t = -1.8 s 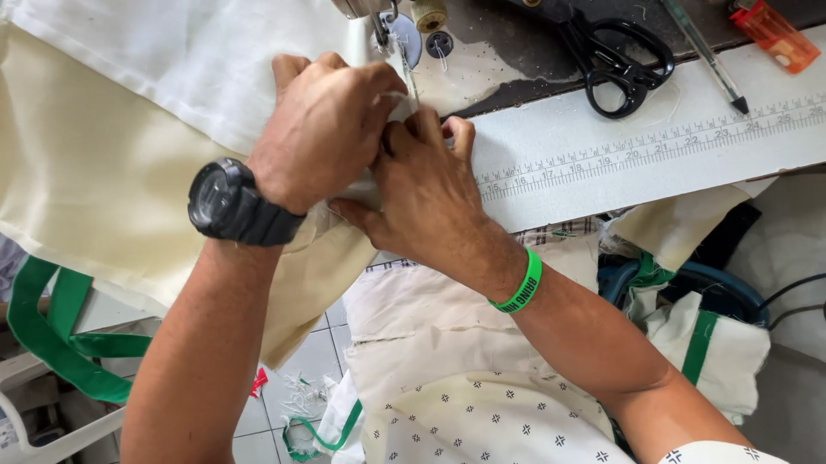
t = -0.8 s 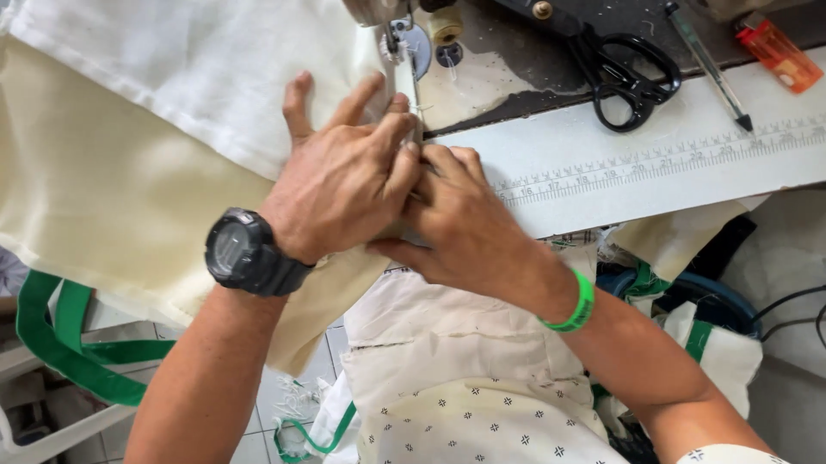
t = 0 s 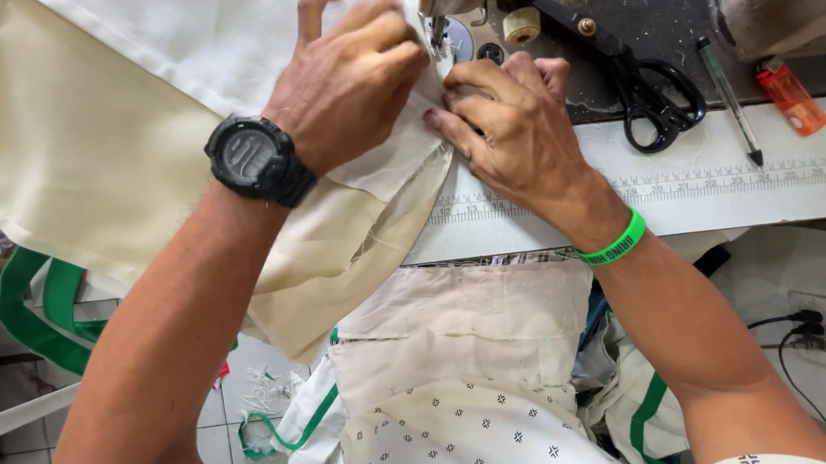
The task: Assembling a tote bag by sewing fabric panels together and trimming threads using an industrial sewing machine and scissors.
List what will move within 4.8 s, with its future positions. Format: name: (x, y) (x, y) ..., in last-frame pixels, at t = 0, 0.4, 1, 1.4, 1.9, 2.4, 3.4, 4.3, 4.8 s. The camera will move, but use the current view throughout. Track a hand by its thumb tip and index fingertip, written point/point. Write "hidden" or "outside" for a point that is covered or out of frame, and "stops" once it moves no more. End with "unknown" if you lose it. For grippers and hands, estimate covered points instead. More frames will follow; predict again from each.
white and cream tote bag with green handles: (194, 129) (223, 166) (226, 157) (226, 154) (236, 147) (226, 146) (271, 220) (242, 172) (269, 178)
left hand: (413, 63)/(404, 80) (442, 91)/(411, 90) (438, 98)/(430, 74) (435, 79)/(422, 79) (438, 82)/(419, 80) (440, 75)/(426, 58) (449, 292)/(432, 262) (380, 250)/(355, 220) (450, 287)/(455, 259)
right hand: (429, 122)/(449, 117) (441, 131)/(452, 108) (430, 149)/(446, 96) (432, 151)/(448, 100) (432, 148)/(450, 95) (436, 133)/(451, 79) (480, 273)/(494, 280) (462, 278)/(449, 278) (463, 281)/(454, 272)

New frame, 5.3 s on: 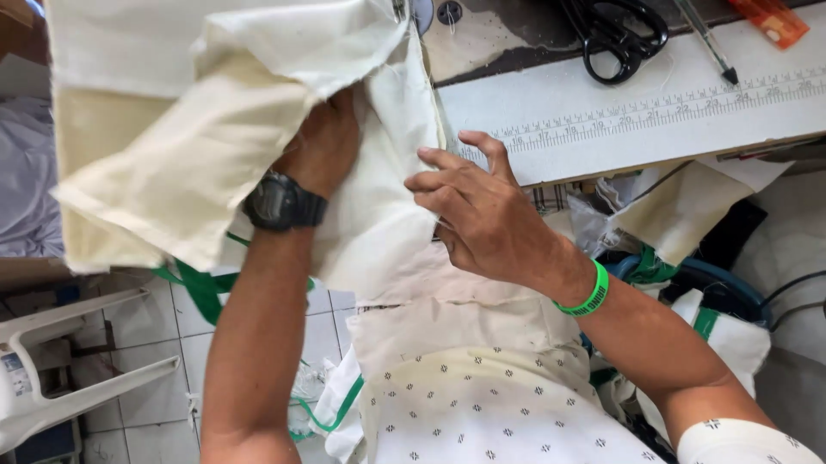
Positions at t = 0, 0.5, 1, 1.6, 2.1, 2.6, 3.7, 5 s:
white and cream tote bag with green handles: (239, 116) (235, 115) (226, 109) (242, 147) (252, 146) (254, 148) (225, 147) (233, 112)
left hand: (346, 92)/(351, 82) (357, 55)/(371, 25) (343, 149)/(376, 120) (388, 191)/(378, 179) (413, 182)/(398, 183) (420, 176)/(404, 178) (427, 177)/(394, 208) (410, 66)/(396, 31)
right hand: (434, 208)/(416, 204) (436, 216)/(416, 214) (418, 223)/(408, 218) (446, 208)/(427, 208) (439, 208)/(425, 205) (436, 208)/(429, 210) (420, 142)/(415, 128) (398, 127)/(424, 118)

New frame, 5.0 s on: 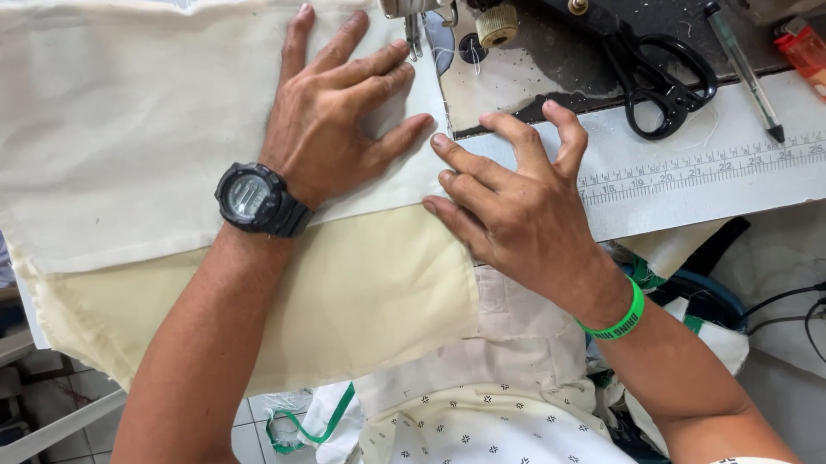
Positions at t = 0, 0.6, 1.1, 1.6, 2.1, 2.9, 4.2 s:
white and cream tote bag with green handles: (219, 187) (195, 187) (245, 233) (223, 261) (239, 261) (273, 253) (238, 241)
left hand: (430, 119)/(412, 76) (423, 77)/(395, 33) (441, 333)/(456, 263) (444, 339)/(460, 320) (454, 333)/(469, 313) unknown
right hand: (422, 197)/(451, 185) (424, 158)/(439, 139) (498, 310)/(487, 270) (465, 305)/(462, 306) (468, 310)/(470, 318) (472, 315)/(490, 328) (469, 303)/(479, 313)

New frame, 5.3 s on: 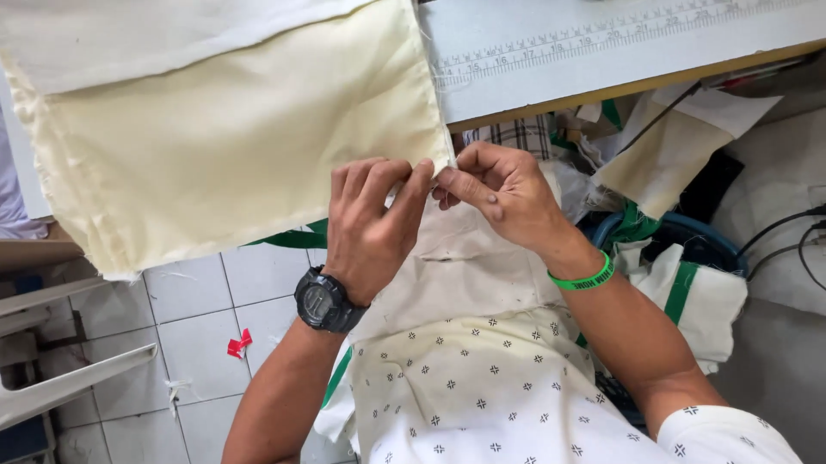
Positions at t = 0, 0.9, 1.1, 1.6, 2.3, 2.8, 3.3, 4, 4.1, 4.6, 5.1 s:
white and cream tote bag with green handles: (226, 90) (226, 80) (215, 79) (152, 69) outside (189, 2) (201, 2) (188, 12) (189, 12) (189, 16) (175, 23)
left hand: (427, 181)/(430, 168) (432, 178)/(443, 173) (425, 177)/(432, 175) (439, 165)/(437, 166) outside (369, 230)/(341, 205) unknown
right hand: (444, 175)/(448, 187) (450, 180)/(453, 195) (449, 177)/(453, 158) (379, 58)/(376, 49) outside (438, 123)/(407, 130) (417, 132)/(414, 144) (416, 131)/(424, 136) (414, 133)/(424, 137) (426, 134)/(420, 136) (373, 60)/(388, 10)

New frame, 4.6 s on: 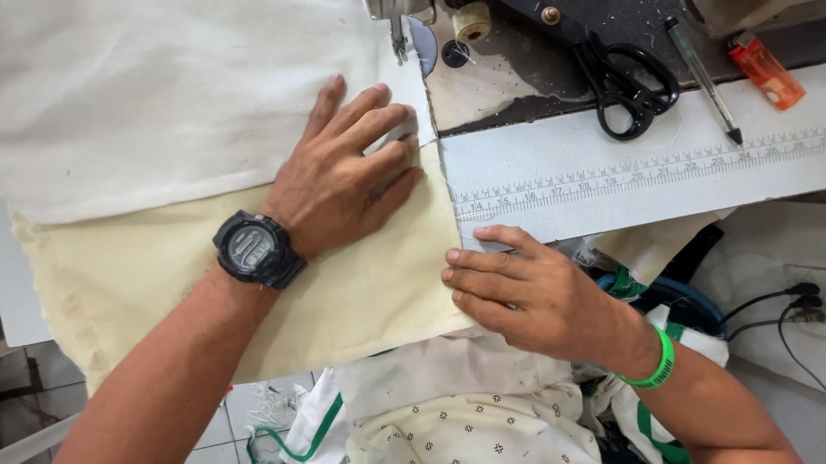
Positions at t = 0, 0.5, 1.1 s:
white and cream tote bag with green handles: (219, 187) (198, 180) (211, 162)
left hand: (417, 166)/(404, 158) (411, 165)/(401, 146) (411, 158)/(399, 127)
right hand: (467, 301)/(459, 300) (406, 210)/(423, 161) (399, 209)/(423, 154)

